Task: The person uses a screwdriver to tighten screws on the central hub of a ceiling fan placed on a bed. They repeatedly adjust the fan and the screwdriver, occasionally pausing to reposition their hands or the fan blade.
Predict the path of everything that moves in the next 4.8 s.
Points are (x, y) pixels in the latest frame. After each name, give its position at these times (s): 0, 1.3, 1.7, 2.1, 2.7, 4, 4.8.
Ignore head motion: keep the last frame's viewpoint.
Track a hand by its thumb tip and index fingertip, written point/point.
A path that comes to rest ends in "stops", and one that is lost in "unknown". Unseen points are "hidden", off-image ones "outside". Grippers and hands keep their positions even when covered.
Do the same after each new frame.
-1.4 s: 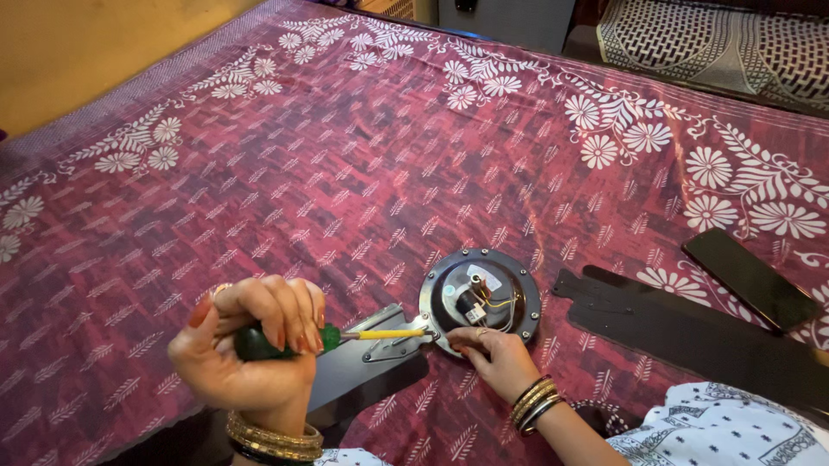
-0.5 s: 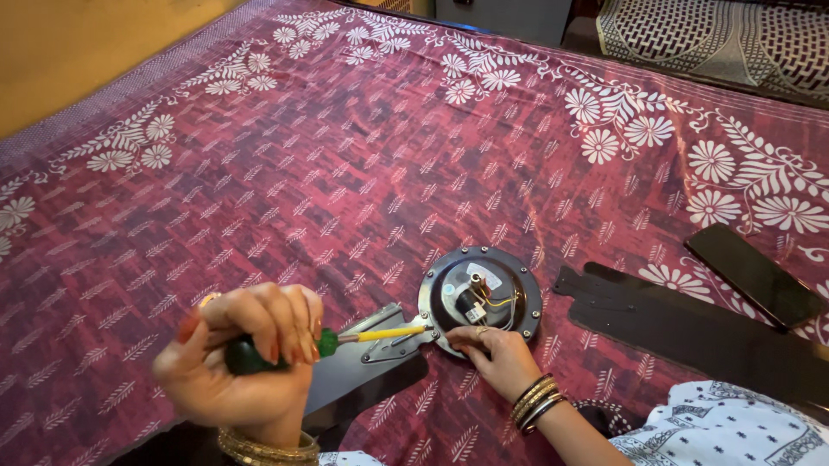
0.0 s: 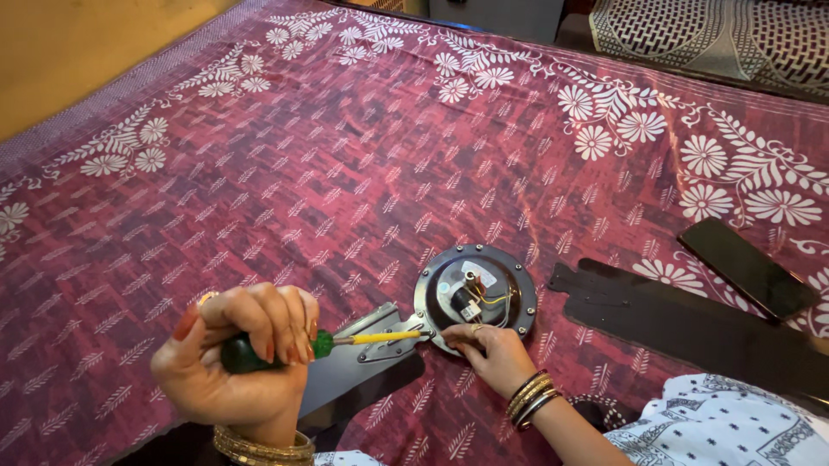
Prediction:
green-handled screwdriver with yellow shaft: (324, 343) (404, 303) (399, 290) (391, 273) (389, 304) (392, 375) (487, 356)
left hand: (180, 316)/(258, 364) (412, 235)/(404, 285) (408, 222)/(402, 261) (411, 220)/(390, 282) (359, 225)/(391, 276) (396, 314)/(396, 386) (475, 318)/(512, 328)
right hand: (457, 343)/(446, 332) (411, 333)/(407, 320) (395, 312)/(381, 306) (401, 318)/(391, 303) (388, 322)/(381, 319) (453, 348)/(441, 336) (466, 309)/(446, 312)

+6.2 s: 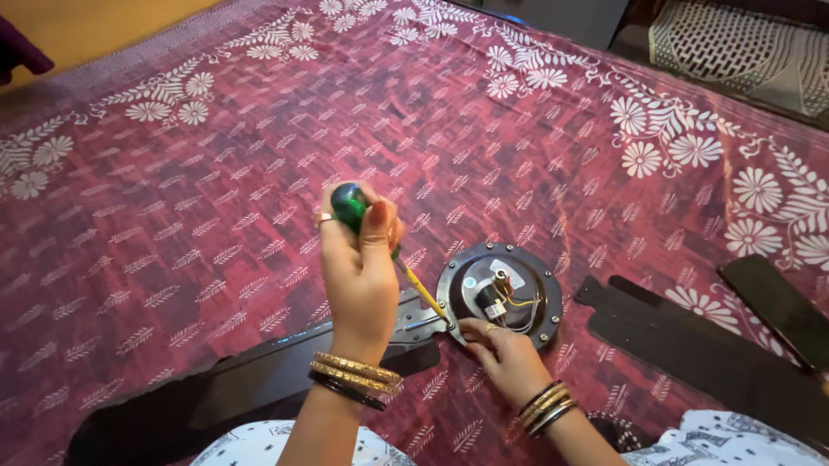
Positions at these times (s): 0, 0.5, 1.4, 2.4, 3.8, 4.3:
green-handled screwdriver with yellow shaft: (392, 254) (394, 246) (379, 256) (400, 264) (445, 274) (443, 275)
left hand: (378, 203)/(377, 204) (383, 194)/(376, 195) (343, 202)/(350, 207) (383, 217)/(379, 219) (482, 260)/(462, 263) (481, 259)/(460, 262)
right hand: (470, 344)/(463, 322) (466, 358)/(465, 306) (464, 365)/(461, 312) (471, 352)/(473, 299) stops

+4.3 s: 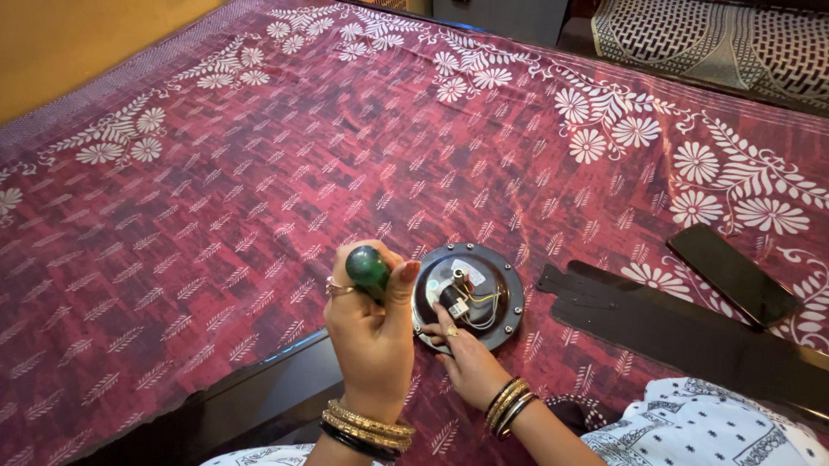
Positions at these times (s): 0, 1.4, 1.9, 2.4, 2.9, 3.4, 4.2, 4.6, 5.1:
green-handled screwdriver with yellow shaft: (377, 282) (413, 299) (370, 298) (381, 260) (401, 230) (407, 242) (498, 362) (553, 321) (557, 288)
left hand: (411, 262)/(394, 267) (454, 279)/(430, 280) (397, 261)/(392, 295) (397, 253)/(382, 270) (396, 237)/(379, 239) (432, 240)/(418, 244) (460, 428)/(467, 397) (409, 383)/(373, 291) (413, 385)/(379, 293)
right hand: (440, 358)/(436, 299) (432, 363)/(423, 342) (453, 330)/(435, 313) (450, 331)/(433, 318) (450, 330)/(432, 319) (453, 333)/(434, 324) (475, 344)/(452, 312) (480, 353)/(463, 330) (494, 309)/(450, 302)

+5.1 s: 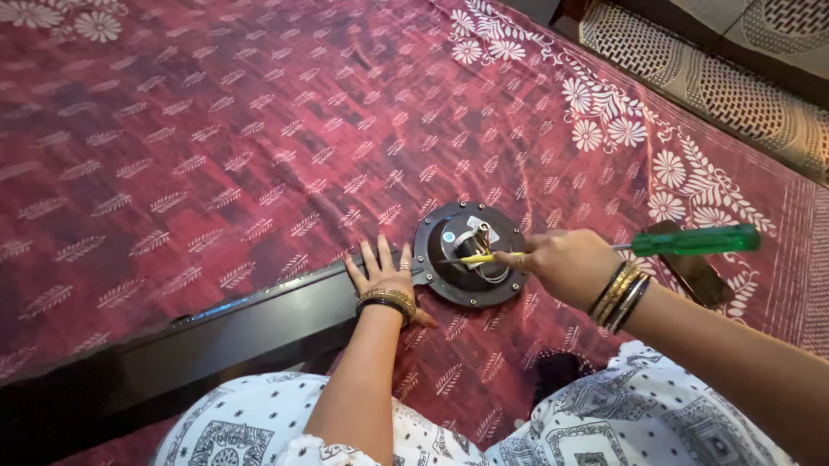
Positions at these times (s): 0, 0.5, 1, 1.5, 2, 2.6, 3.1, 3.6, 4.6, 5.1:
green-handled screwdriver with yellow shaft: (606, 249) (589, 237) (584, 232) (588, 229) (583, 228) (485, 200) (480, 191) (495, 188) (487, 178) (491, 197)
right hand: (542, 262)/(494, 253) (521, 270)/(491, 254) (516, 268)/(488, 257) (518, 265)/(492, 252) (516, 266)/(490, 255) (463, 265)/(474, 257) (464, 263)/(471, 256) (456, 265)/(456, 253) (432, 280)/(417, 267) (430, 266)/(414, 253)

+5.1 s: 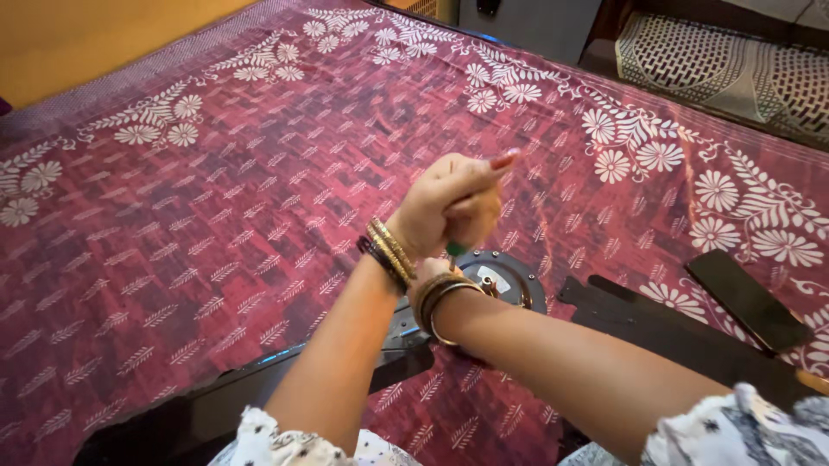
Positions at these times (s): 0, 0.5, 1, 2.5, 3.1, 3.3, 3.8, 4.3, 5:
green-handled screwdriver with yellow shaft: (456, 246) (384, 259) (397, 324) (393, 268) (389, 272) (390, 272) (387, 272) (391, 272) (423, 286)
left hand: (486, 166)/(448, 208) (340, 170)/(353, 206) (365, 275)/(357, 266) (371, 217)/(390, 243) (366, 230)/(378, 210) (366, 228)/(381, 213) (365, 228)/(381, 215) (368, 228)/(387, 218) (430, 250)/(429, 271)
right hand: (418, 312)/(404, 300) (443, 343)/(425, 328) (458, 367)/(449, 356) (466, 340)/(461, 324) stops

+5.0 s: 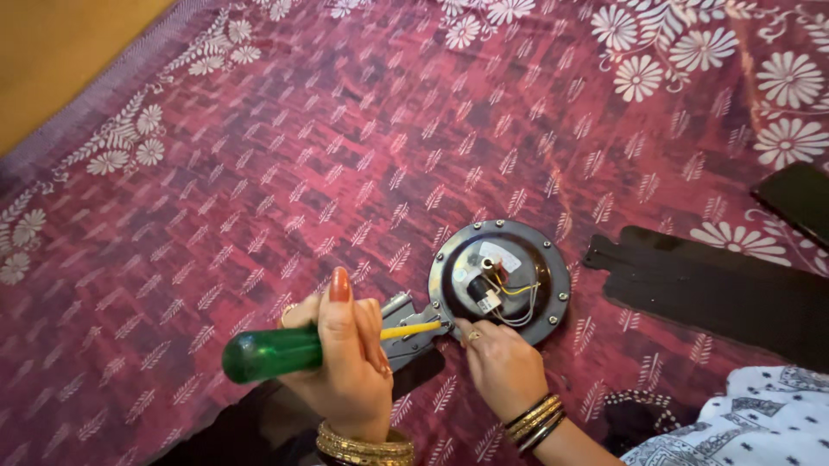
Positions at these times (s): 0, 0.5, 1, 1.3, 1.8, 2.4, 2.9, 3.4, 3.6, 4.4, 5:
green-handled screwdriver with yellow shaft: (339, 342) (386, 307) (413, 271) (401, 267) (398, 332) (418, 290) (415, 287) (398, 317) (384, 308) (370, 307) (281, 298)
left hand: (343, 290)/(347, 316) (386, 247)/(411, 284) (416, 214)/(438, 256) (406, 205)/(421, 251) (403, 272)/(417, 313) (453, 246)/(465, 252) (490, 262)/(480, 224) (461, 289)/(454, 279) (448, 284)/(440, 273) (380, 303)/(392, 274) (276, 284)/(278, 267)
right hand: (464, 342)/(457, 322) (467, 339)/(465, 334) (466, 337)/(467, 338) (465, 337)/(472, 343) (479, 365)/(466, 340) (515, 372)/(495, 332) (345, 240)/(406, 305) (279, 292)/(396, 324) (272, 241)/(365, 305) (357, 200)/(344, 245) (496, 379)/(455, 345)

